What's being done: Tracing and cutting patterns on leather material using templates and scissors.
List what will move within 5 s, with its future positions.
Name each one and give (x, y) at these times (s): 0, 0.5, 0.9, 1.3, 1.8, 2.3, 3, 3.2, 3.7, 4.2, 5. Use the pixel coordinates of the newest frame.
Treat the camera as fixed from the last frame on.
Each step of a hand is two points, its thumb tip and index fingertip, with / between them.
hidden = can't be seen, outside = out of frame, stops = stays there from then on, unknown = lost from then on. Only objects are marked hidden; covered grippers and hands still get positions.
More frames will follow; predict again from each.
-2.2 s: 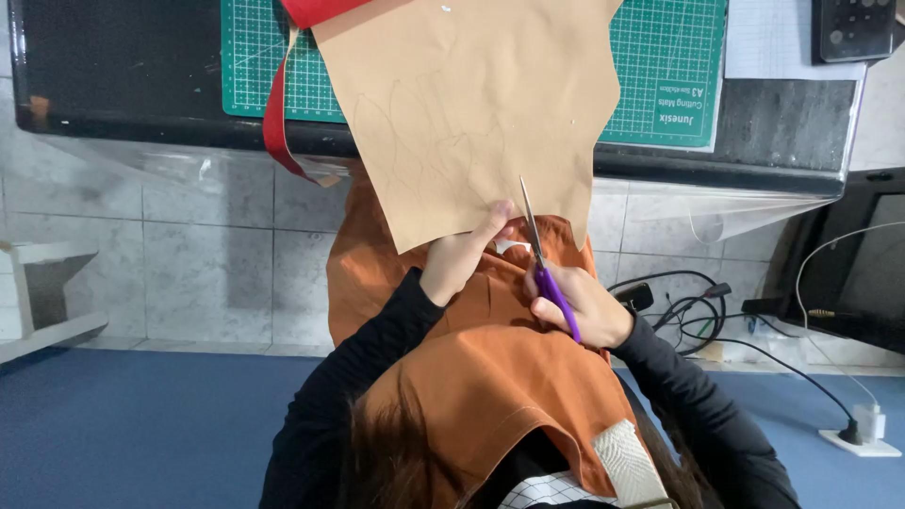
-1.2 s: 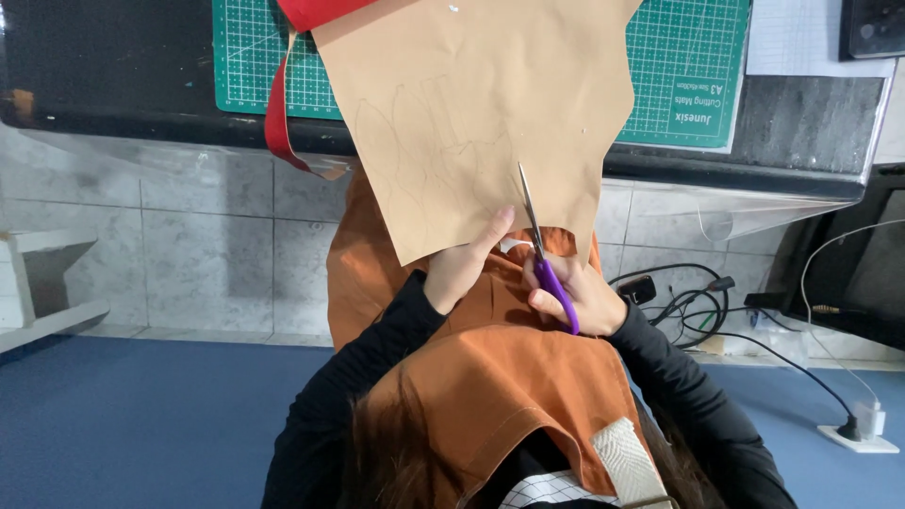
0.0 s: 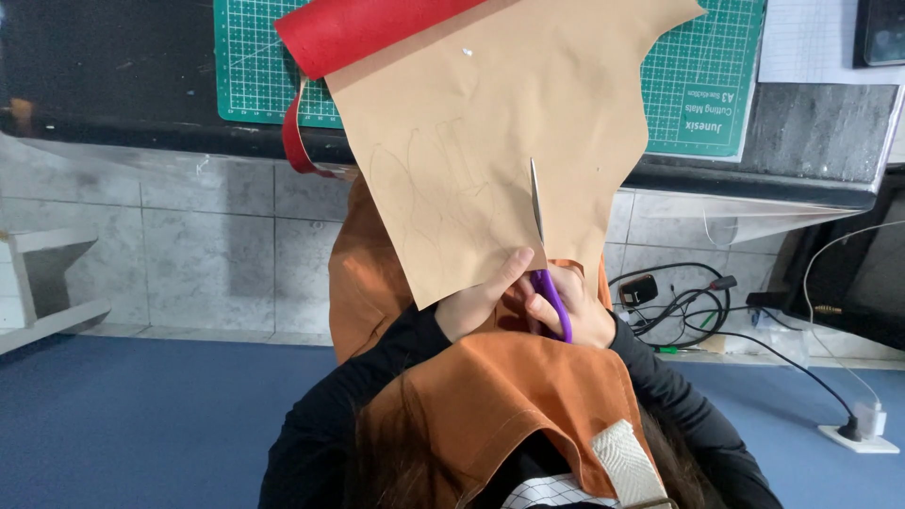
purple-handled scissors: (544, 257) (545, 253) (545, 248) (548, 260) (608, 251) (583, 183) (588, 183) (574, 185) (573, 189) (573, 186) (545, 189)
red leather roll with tan backing: (484, 92) (489, 95) (491, 96) (490, 92) (495, 87) (509, 64) (513, 63) (514, 64) (520, 66) (522, 65) (509, 66)
left hand: (524, 246)/(533, 290) (536, 264)/(547, 265) (528, 259)/(553, 290) (511, 255)/(518, 242) (501, 255)/(506, 236) (489, 263)/(482, 237) (493, 264)/(493, 247) (496, 268)/(492, 241) (503, 270)/(503, 246) (498, 284)/(506, 254) (437, 215)/(433, 187)
right hand: (520, 301)/(529, 304) (524, 291)/(542, 308) (527, 286)/(551, 314) (537, 303)/(549, 310) (630, 290)/(660, 291) (616, 216)/(654, 210) (625, 220)/(665, 206) (614, 222)/(654, 204) (612, 229)/(652, 208) (615, 231)/(652, 207) (583, 230)/(619, 211)

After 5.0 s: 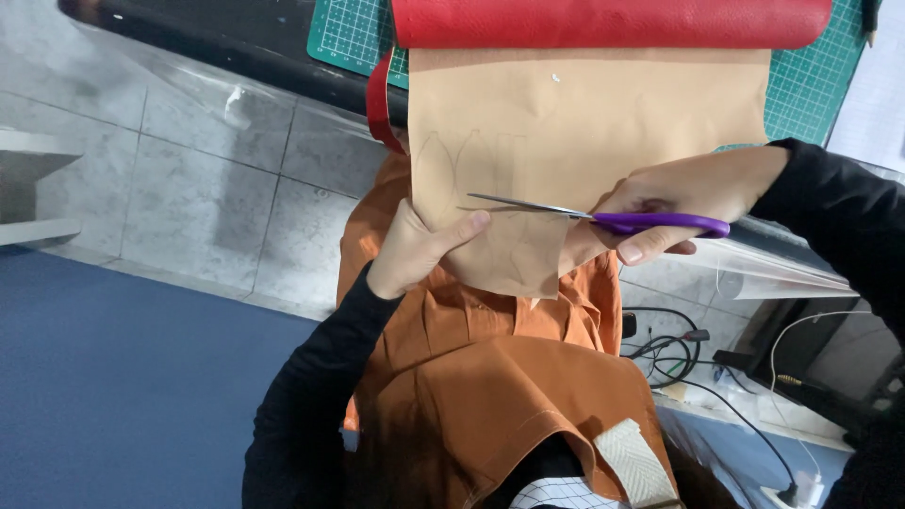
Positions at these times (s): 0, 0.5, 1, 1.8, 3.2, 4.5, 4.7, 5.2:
purple-handled scissors: (593, 216) (595, 228) (553, 222) (548, 226) (541, 241) (602, 191) (602, 183) (601, 182)
red leather roll with tan backing: (585, 92) (587, 93) (587, 100) (587, 109) (591, 121) (591, 99) stops
left hand: (481, 221)/(479, 192) (487, 223)/(485, 190) (504, 238)/(496, 206) (500, 250)/(491, 216) (496, 269)/(493, 236) (479, 217)/(482, 200) (475, 221)/(482, 203) (473, 222)/(475, 221)
right hand: (627, 264)/(657, 251) (624, 279)/(649, 273) (567, 309)/(552, 330) (537, 316)/(524, 334) (529, 297)/(513, 274) (628, 224)/(665, 235) (634, 223)/(672, 218) (633, 233)/(679, 211)

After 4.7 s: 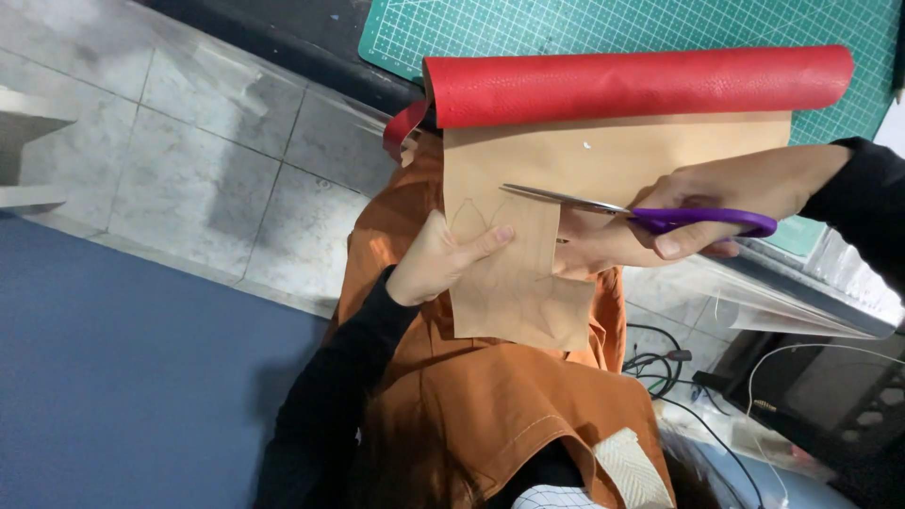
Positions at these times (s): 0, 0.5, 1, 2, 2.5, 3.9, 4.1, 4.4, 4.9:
purple-handled scissors: (631, 213) (629, 212) (610, 211) (587, 210) (576, 213) (659, 196) (772, 201) (843, 234) (825, 242)
tan leather piece with traced outlines: hidden hidden hidden hidden hidden (547, 294) (631, 239) outside hidden
left hand: (504, 237)/(510, 220) (501, 238)/(501, 237) (499, 229)/(501, 228) (479, 225)/(493, 230) (481, 229)/(493, 240) (535, 248)/(551, 257) (601, 172)/(602, 202) outside unknown
right hand: (660, 256)/(694, 255) (657, 265)/(702, 249) (642, 257)/(686, 247) (619, 257)/(662, 247) (608, 258)/(654, 236) (657, 281)/(673, 237) (721, 269)/(723, 263) (786, 234)/(766, 242) (764, 235)/(759, 239)

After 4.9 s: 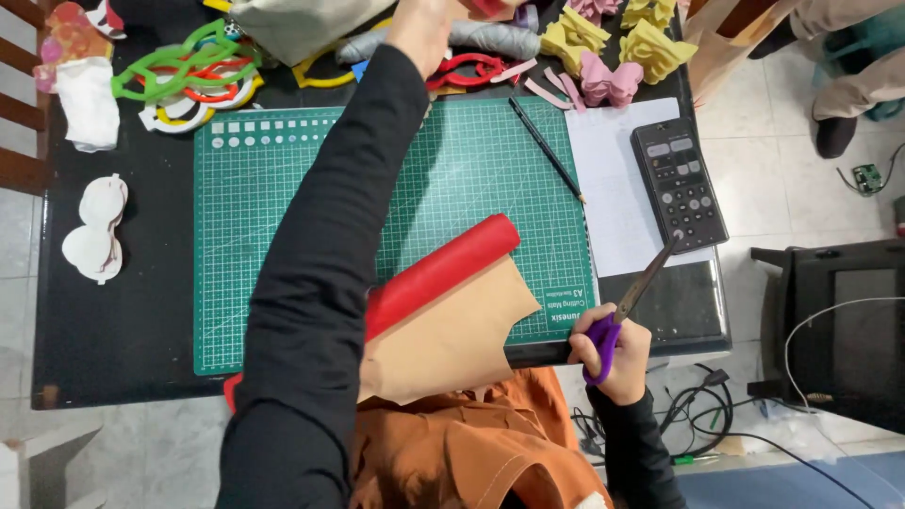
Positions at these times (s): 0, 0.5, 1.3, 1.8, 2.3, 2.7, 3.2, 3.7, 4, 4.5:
purple-handled scissors: (619, 315) (613, 291) (619, 257) (549, 217) (557, 220) stops
red leather roll with tan backing: (431, 314) (433, 299) (360, 251) (357, 252) (353, 253) (349, 251) (352, 252) (360, 255) stops
black pencil: (546, 148) (546, 148) (546, 148) (546, 148) (555, 125) (754, 186) (718, 216) (687, 226) stops
right hand: (567, 335)/(576, 331) (564, 309)/(570, 310) (589, 285)/(608, 259) (558, 250)/(563, 215) (592, 155)/(604, 153) (729, 192)/(743, 174) (647, 187)/(670, 186) (642, 190)/(661, 198) stops

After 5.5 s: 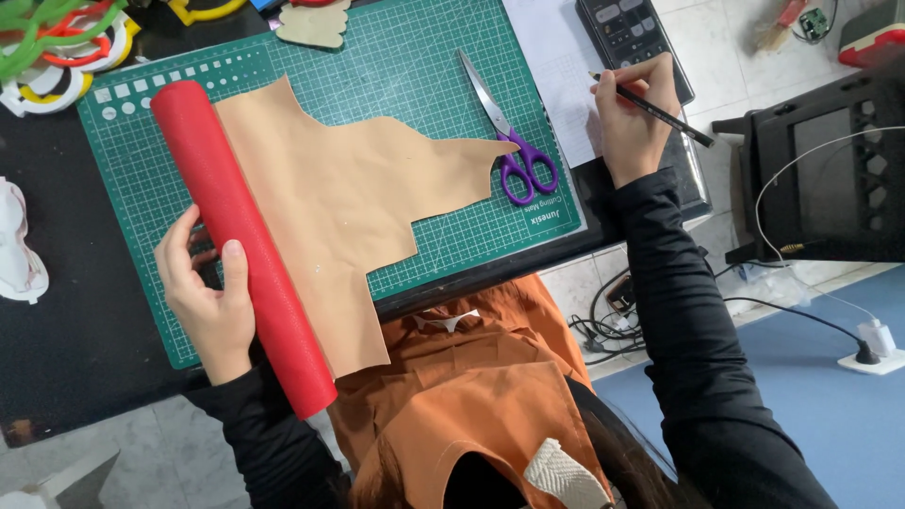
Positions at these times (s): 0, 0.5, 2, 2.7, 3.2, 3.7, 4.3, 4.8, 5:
red leather roll with tan backing: (298, 228) (299, 232) (293, 238) (281, 239) stops
black pencil: (653, 110) (653, 113) (640, 6) (638, 60) (622, 233) (618, 240) (622, 246) (618, 234) (617, 229)
left hand: (237, 242)/(199, 208) (237, 244)/(199, 210) (236, 248)/(196, 216) (73, 103)/(43, 79) unknown
right hand: (606, 76)/(624, 80) (607, 78)/(627, 74) (599, 72)/(602, 50) (610, 105)/(611, 98) (605, 185)/(627, 177) (604, 187)/(623, 184) (608, 191)/(624, 187) (604, 179)/(616, 179) (600, 182)/(612, 172)

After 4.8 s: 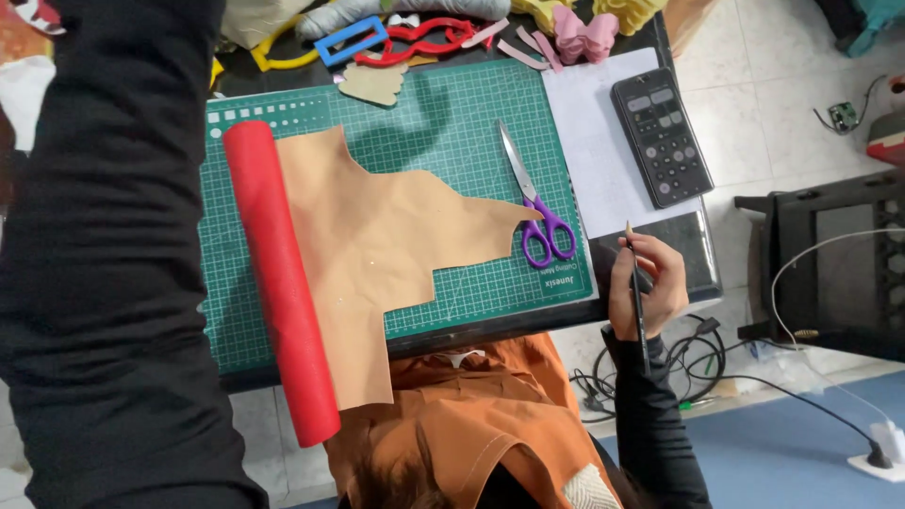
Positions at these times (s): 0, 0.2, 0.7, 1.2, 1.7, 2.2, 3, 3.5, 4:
black pencil: (636, 297) (634, 292) (630, 287) (638, 262) (620, 236) (617, 233) (613, 244) stops
green and brown leaf templates: hidden (454, 82) (446, 127) stops
left hand: (419, 5)/(425, 4) (442, 42)/(450, 44) (422, 81)/(427, 53) (289, 207)/(297, 158) (222, 309)/(220, 291) (236, 286)/(242, 279) (154, 96)/(127, 97) (154, 91)/(145, 106) unknown
right hand: (626, 243)/(636, 245) (621, 244)/(633, 238) (617, 243)/(633, 233) (643, 244)/(626, 227) (612, 235)/(610, 204) (607, 231)/(602, 202) (601, 238)/(604, 213) stops

